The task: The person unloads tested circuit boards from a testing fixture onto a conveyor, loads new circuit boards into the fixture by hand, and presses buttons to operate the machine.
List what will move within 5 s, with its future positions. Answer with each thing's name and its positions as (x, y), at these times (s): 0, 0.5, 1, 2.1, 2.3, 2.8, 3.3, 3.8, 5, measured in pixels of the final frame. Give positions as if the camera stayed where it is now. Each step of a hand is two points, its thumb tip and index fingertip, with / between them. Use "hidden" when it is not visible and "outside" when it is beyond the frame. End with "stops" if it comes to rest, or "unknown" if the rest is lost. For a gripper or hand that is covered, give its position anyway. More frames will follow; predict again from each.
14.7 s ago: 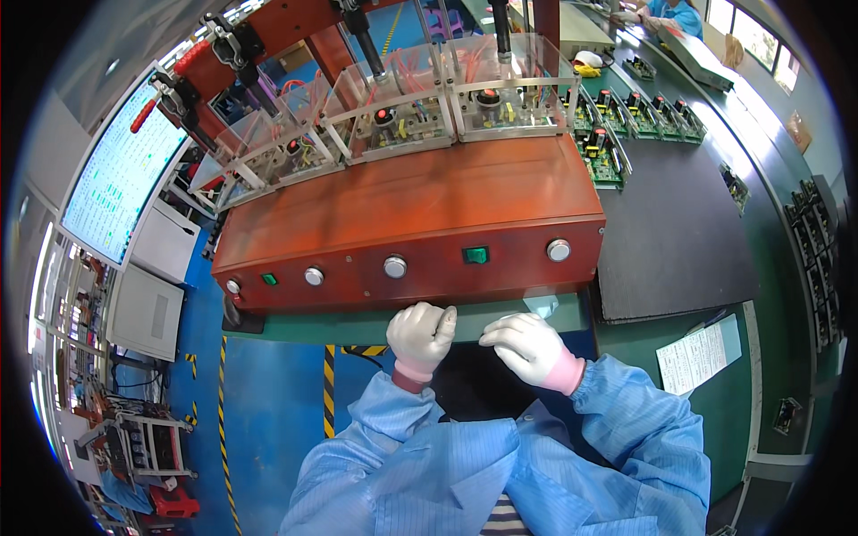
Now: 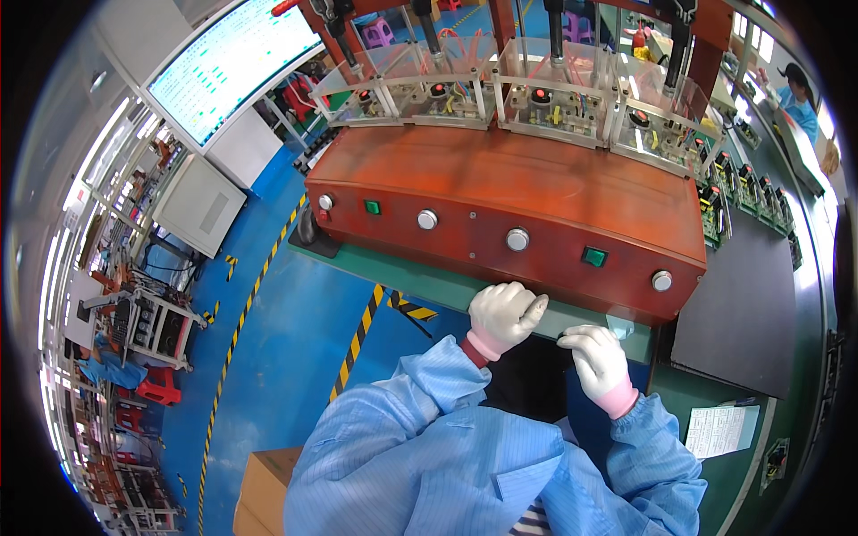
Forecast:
green circuit board: (367, 103) (367, 103) (367, 103) (367, 103) (367, 103) (383, 103) (363, 130) (344, 159) hidden
clear acrylic clamp cover: (359, 83) (359, 83) (359, 83) (380, 82) (386, 85) (402, 59) (379, 62) stops
left hand: (543, 295)/(529, 305) (541, 296)/(528, 306) (541, 295)/(530, 306) (394, 214)/(389, 162) (395, 217)/(390, 167) (402, 149)/(395, 122) (402, 152)/(395, 130) (389, 202)/(382, 173) (482, 359)/(490, 354)

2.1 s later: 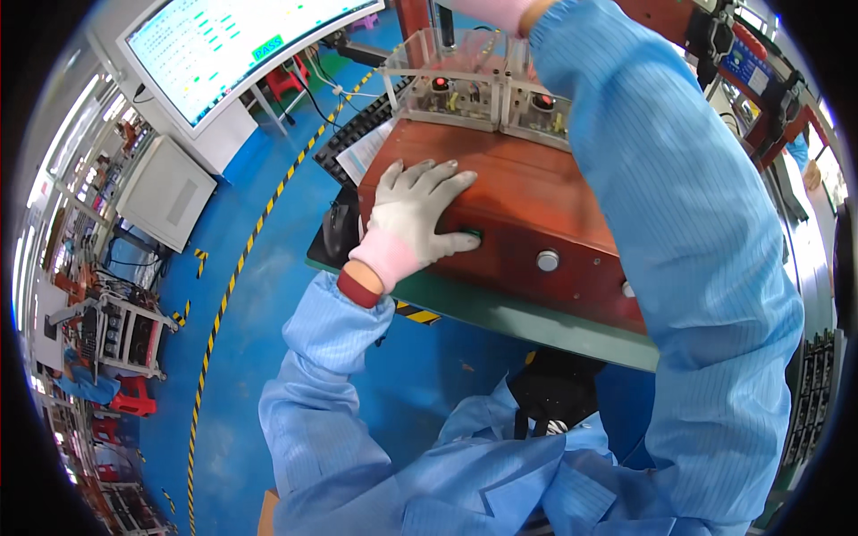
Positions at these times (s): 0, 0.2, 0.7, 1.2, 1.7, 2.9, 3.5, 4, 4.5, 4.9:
green circuit board: (450, 96) (450, 96) (465, 99) (445, 129) (420, 167) hidden hidden hidden hidden hidden
green circuit board: (747, 258) (747, 258) (747, 258) (747, 258) (747, 258) (747, 258) (777, 291) (490, 184) (435, 128) (448, 106)
clear acrylic clamp cover: (442, 70) (438, 73) (436, 45) (423, 44) (423, 44) (423, 44) (423, 44) (423, 44) (423, 44) (413, 50)
left hand: (464, 235)/(462, 173) (465, 239)/(461, 178) (473, 158)/(459, 122) (456, 156)/(443, 128) (472, 225)/(459, 187) (558, 385)/(560, 378) (515, 358)/(514, 343) (473, 266)/(464, 206) (443, 197)/(430, 148) (439, 148)/(441, 117)
right hand: outside outside outside (394, 98)/(398, 98) (400, 155)/(423, 140) (747, 356)/(749, 353) (784, 299)/(776, 296) (533, 170)/(534, 167) (469, 178)/(457, 147) outside

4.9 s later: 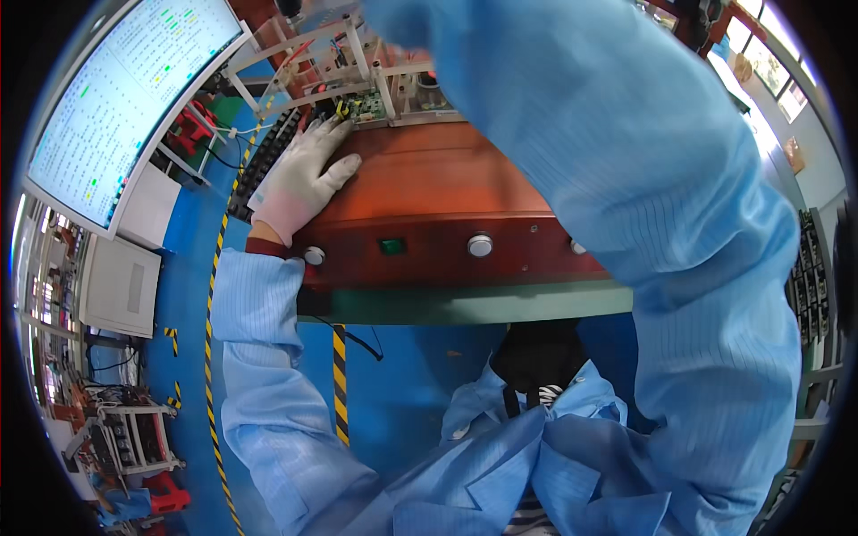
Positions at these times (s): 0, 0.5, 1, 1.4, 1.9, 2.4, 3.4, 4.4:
green circuit board: (351, 110) (345, 111) (346, 110) (344, 110) (345, 108) (342, 107) (431, 87) hidden
green circuit board: (764, 224) (764, 224) (764, 224) (764, 224) (764, 224) (764, 224) (764, 224) (759, 270)
clear acrylic clamp cover: (306, 60) (323, 79) (324, 97) (321, 97) (322, 93) (322, 92) (434, 66) (434, 66)
left hand: (354, 157)/(348, 123) (353, 160)/(345, 126) (350, 175)/(346, 137) (348, 176)/(346, 139) (350, 174)/(345, 139) (345, 171)/(345, 141) (431, 212)/(441, 176) (570, 312)/(548, 315)
right hand: outside outside outside outside outside (208, 12)/outside (561, 348)/(549, 339) (766, 280)/(771, 274)

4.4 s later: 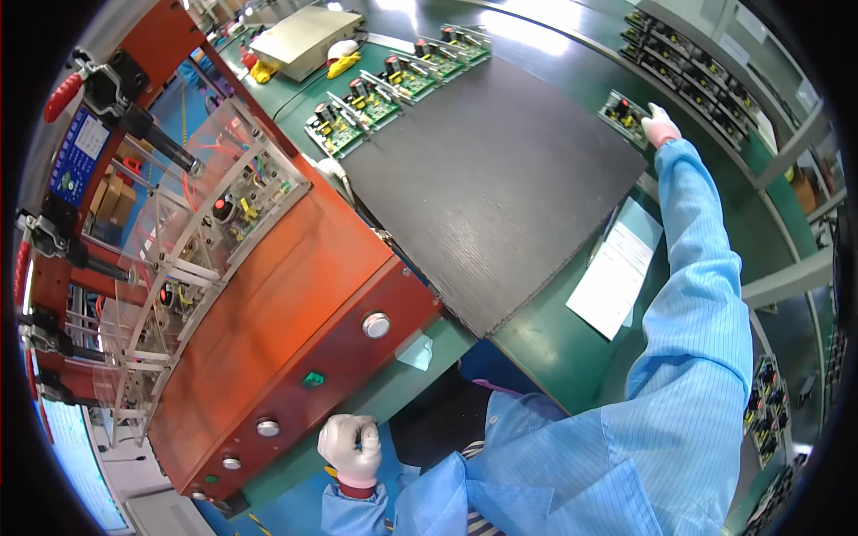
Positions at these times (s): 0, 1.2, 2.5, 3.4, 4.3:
green circuit board: (686, 358) (686, 358) (740, 422) (750, 344) (751, 341)
green circuit board: (626, 118) (531, 149) stops
left hand: (374, 422)/(370, 426) (511, 359)/(528, 341) (512, 311)/(523, 302) stops
right hand: (643, 120)/(645, 107) (663, 277)/(684, 265) (736, 390)/(751, 384) (742, 323)/(758, 312) (720, 317)/(731, 304)

